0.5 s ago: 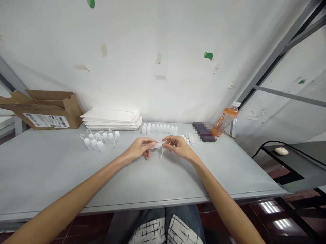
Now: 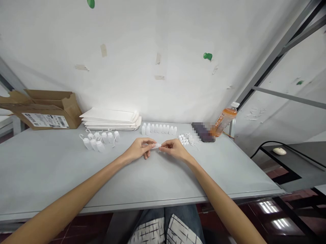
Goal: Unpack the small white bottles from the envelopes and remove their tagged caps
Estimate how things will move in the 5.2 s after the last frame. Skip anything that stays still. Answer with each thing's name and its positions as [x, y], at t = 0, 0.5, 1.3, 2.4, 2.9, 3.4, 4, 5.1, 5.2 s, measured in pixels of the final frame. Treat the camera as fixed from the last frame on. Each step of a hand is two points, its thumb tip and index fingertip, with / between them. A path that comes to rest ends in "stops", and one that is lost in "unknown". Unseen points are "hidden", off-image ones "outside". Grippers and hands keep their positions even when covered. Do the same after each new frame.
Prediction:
white string tag: [164, 151] [167, 150] hidden hidden [165, 145] [161, 145] [169, 138] [193, 136] [193, 137]
right hand: [159, 149]/[161, 151] [164, 145]/[164, 148] [159, 145]/[158, 146] [162, 148]/[160, 150] [162, 147]/[158, 146] [159, 146]/[156, 146] [168, 138]/[168, 138] [193, 130]/[193, 132] [193, 131]/[193, 133]

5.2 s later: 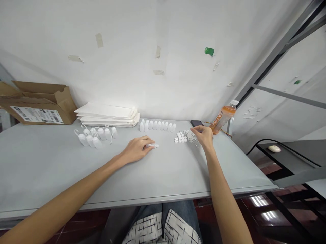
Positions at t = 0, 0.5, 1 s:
right hand: [192, 128]/[192, 131] [189, 131]/[188, 132] [188, 126]/[186, 127]

